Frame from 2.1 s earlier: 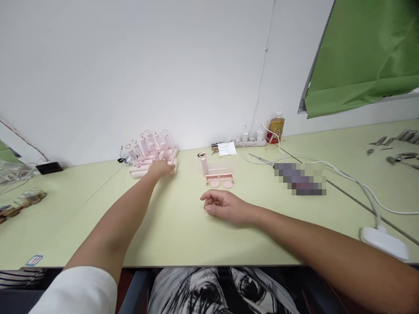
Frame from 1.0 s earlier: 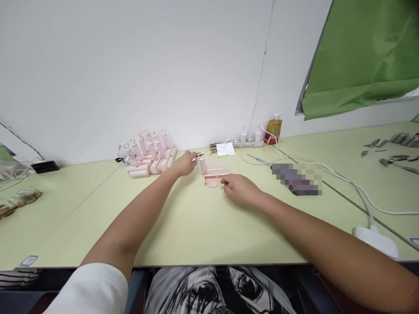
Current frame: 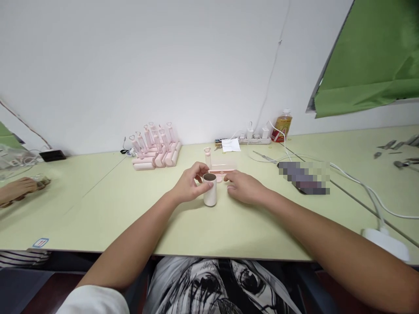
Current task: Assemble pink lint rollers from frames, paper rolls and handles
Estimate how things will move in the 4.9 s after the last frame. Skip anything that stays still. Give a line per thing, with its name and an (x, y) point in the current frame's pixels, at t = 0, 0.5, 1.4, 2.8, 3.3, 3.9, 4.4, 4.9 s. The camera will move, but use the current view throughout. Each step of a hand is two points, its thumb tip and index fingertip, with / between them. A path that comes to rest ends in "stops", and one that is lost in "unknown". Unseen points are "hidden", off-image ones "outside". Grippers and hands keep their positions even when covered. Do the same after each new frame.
white paper roll: (210, 190) (212, 192) (215, 198) (211, 192) (197, 174) (203, 176) stops
round pink end cap: (229, 182) (228, 185) (218, 177) (214, 174) hidden hidden hidden hidden
round pink end cap: (218, 179) (218, 179) (218, 179) (218, 179) (218, 179) (221, 186) (223, 189) (224, 183)
left hand: (212, 184)/(208, 174) (218, 195)/(220, 177) (226, 193)/(220, 176) (220, 188)/(214, 165) (200, 165)/(193, 162) (196, 162)/(187, 168) stops
right hand: (230, 189)/(225, 184) (234, 194)/(229, 193) (221, 178)/(214, 168) (216, 188)/(210, 171) (219, 192)/(217, 188) (222, 193)/(223, 195) (225, 192)/(223, 190) (225, 188)/(231, 190)

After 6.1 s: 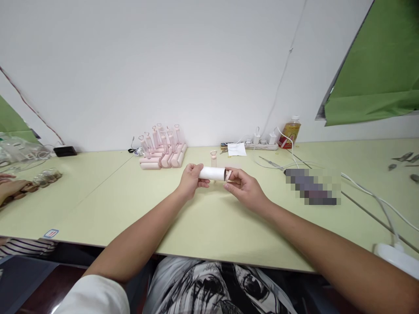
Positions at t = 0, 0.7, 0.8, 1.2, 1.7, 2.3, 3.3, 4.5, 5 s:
white paper roll: (212, 174) (213, 175) (214, 174) (217, 175) (216, 175) (225, 179) hidden (202, 182) (199, 183)
left hand: (204, 164)/(199, 168) (205, 164)/(200, 169) (206, 164)/(200, 170) (208, 166)/(206, 172) (206, 165)/(209, 172) (228, 191)/(227, 170) (210, 170)/(206, 176) (199, 163)/(201, 180) (197, 163)/(205, 183)
right hand: (225, 185)/(231, 183) (227, 180)/(231, 179) (228, 179)/(232, 178) (231, 177)/(233, 179) (231, 181)/(230, 172) (231, 176)/(229, 164) (236, 194)/(226, 189) (234, 194)/(225, 184) (229, 192)/(223, 177)

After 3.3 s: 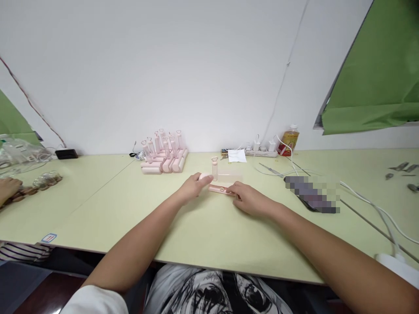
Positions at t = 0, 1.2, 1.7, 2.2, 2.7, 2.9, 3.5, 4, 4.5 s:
white paper roll: hidden (203, 187) (200, 188) (206, 184) (206, 186) (208, 190) (216, 189) (220, 196) (218, 194)
pink roller frame: (221, 189) (219, 190) (221, 195) (227, 209) (224, 204) (224, 206) (224, 201) (224, 205) (222, 202)
left hand: (211, 175)/(207, 181) (200, 168)/(202, 184) (198, 168)/(206, 188) (198, 167)/(215, 184) (200, 167)/(214, 190) (206, 172)/(212, 194) (217, 184)/(219, 195) (223, 205)/(221, 200) (228, 203)/(219, 197)
right hand: (236, 199)/(226, 194) (235, 199)/(226, 189) (230, 197)/(224, 183) (231, 194)/(225, 188) (227, 187)/(229, 194) (226, 187)/(228, 195) (229, 182)/(229, 187) (226, 189)/(226, 197) (224, 196)/(227, 195)

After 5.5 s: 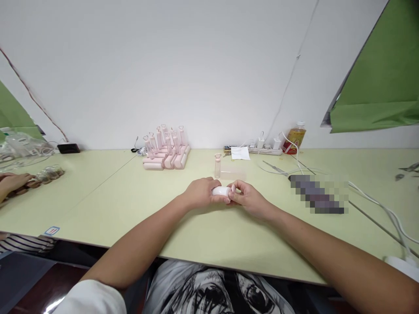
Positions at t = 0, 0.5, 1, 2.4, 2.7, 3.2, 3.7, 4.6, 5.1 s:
white paper roll: (220, 191) (220, 190) (222, 187) (212, 188) stops
clear handle with pink loop: (217, 166) (217, 166) (217, 166) (218, 167) (216, 161) (231, 178) (231, 187) (222, 197) (228, 204)
left hand: (230, 201)/(219, 193) (230, 197)/(218, 191) (228, 198)/(219, 188) (219, 163)/(217, 160) (215, 159)/(210, 158) (223, 173)/(219, 182) (239, 239)/(231, 225) (209, 202)/(203, 208) (220, 204)/(207, 209)
right hand: (227, 192)/(234, 193) (227, 189)/(231, 192) (226, 191)/(226, 185) (234, 183)/(232, 180) (232, 181)/(231, 172) (240, 179)/(236, 180) (228, 192)/(229, 192) (225, 207)/(226, 206) (227, 212)/(230, 210)

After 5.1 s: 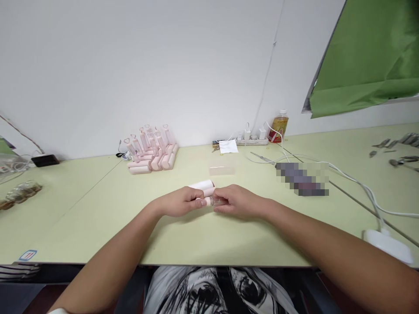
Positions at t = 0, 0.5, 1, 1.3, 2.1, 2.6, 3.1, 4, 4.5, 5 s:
white paper roll: (201, 186) (201, 186) (201, 186) (201, 186) (201, 186) (201, 186) (204, 186) (195, 180) (198, 180) (201, 183)
pink roller frame: (208, 193) (208, 193) (208, 193) (208, 193) (208, 193) (207, 193) (207, 194) (200, 186) (205, 187) (208, 189)
clear handle with pink loop: (215, 201) (217, 201) (216, 206) (217, 207) (216, 211) (216, 198) (221, 182) (213, 189) (214, 191) (216, 192)
left hand: (208, 202)/(196, 209) (213, 202)/(208, 211) (213, 207)/(203, 217) (214, 207)/(204, 217) (214, 213)/(202, 218) (209, 197)/(204, 197) (209, 192)/(205, 180) (202, 181)/(202, 178) (205, 190)/(203, 176) (210, 195)/(207, 181)
right hand: (217, 209)/(220, 206) (219, 204)/(221, 204) (217, 209)/(222, 210) (218, 210)/(224, 211) (216, 220)/(226, 218) (217, 201)/(213, 201) (220, 181)/(219, 179) (214, 196)/(212, 195) (213, 195)/(213, 198) (213, 196)/(215, 201)

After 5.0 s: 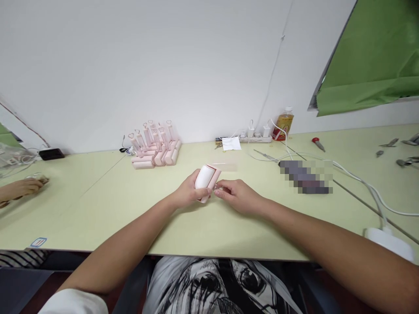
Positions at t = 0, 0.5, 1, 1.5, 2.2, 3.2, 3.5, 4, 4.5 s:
white paper roll: (204, 178) (202, 172) (215, 159) (210, 169) (207, 178) (214, 174) (195, 172) (170, 169) (162, 162)
pink roller frame: (212, 183) (210, 178) (221, 167) (216, 175) (213, 184) (217, 180) (204, 182) (171, 175) (163, 167)
clear handle with pink loop: (219, 188) (218, 183) (228, 176) (235, 195) (235, 204) (235, 201) (222, 182) (164, 159) (157, 152)
clear plastic roller cover: (226, 167) (226, 167) hidden hidden (199, 169) (213, 172) (194, 170) (170, 168) (162, 161)
left hand: (213, 190)/(210, 177) (211, 182)/(207, 170) (211, 163)/(209, 161) (205, 165)/(204, 164) (199, 176)/(199, 168) (214, 199)/(214, 173) (208, 188)/(205, 174) (167, 174)/(166, 170) (156, 167)/(150, 161)
right hand: (216, 192)/(218, 197) (213, 186)/(217, 191) (223, 175)/(228, 184) (220, 183)/(223, 188) (217, 189)/(221, 194) (217, 182)/(219, 190) (219, 178)/(213, 190) (215, 190)/(213, 195) (213, 194)/(212, 198)

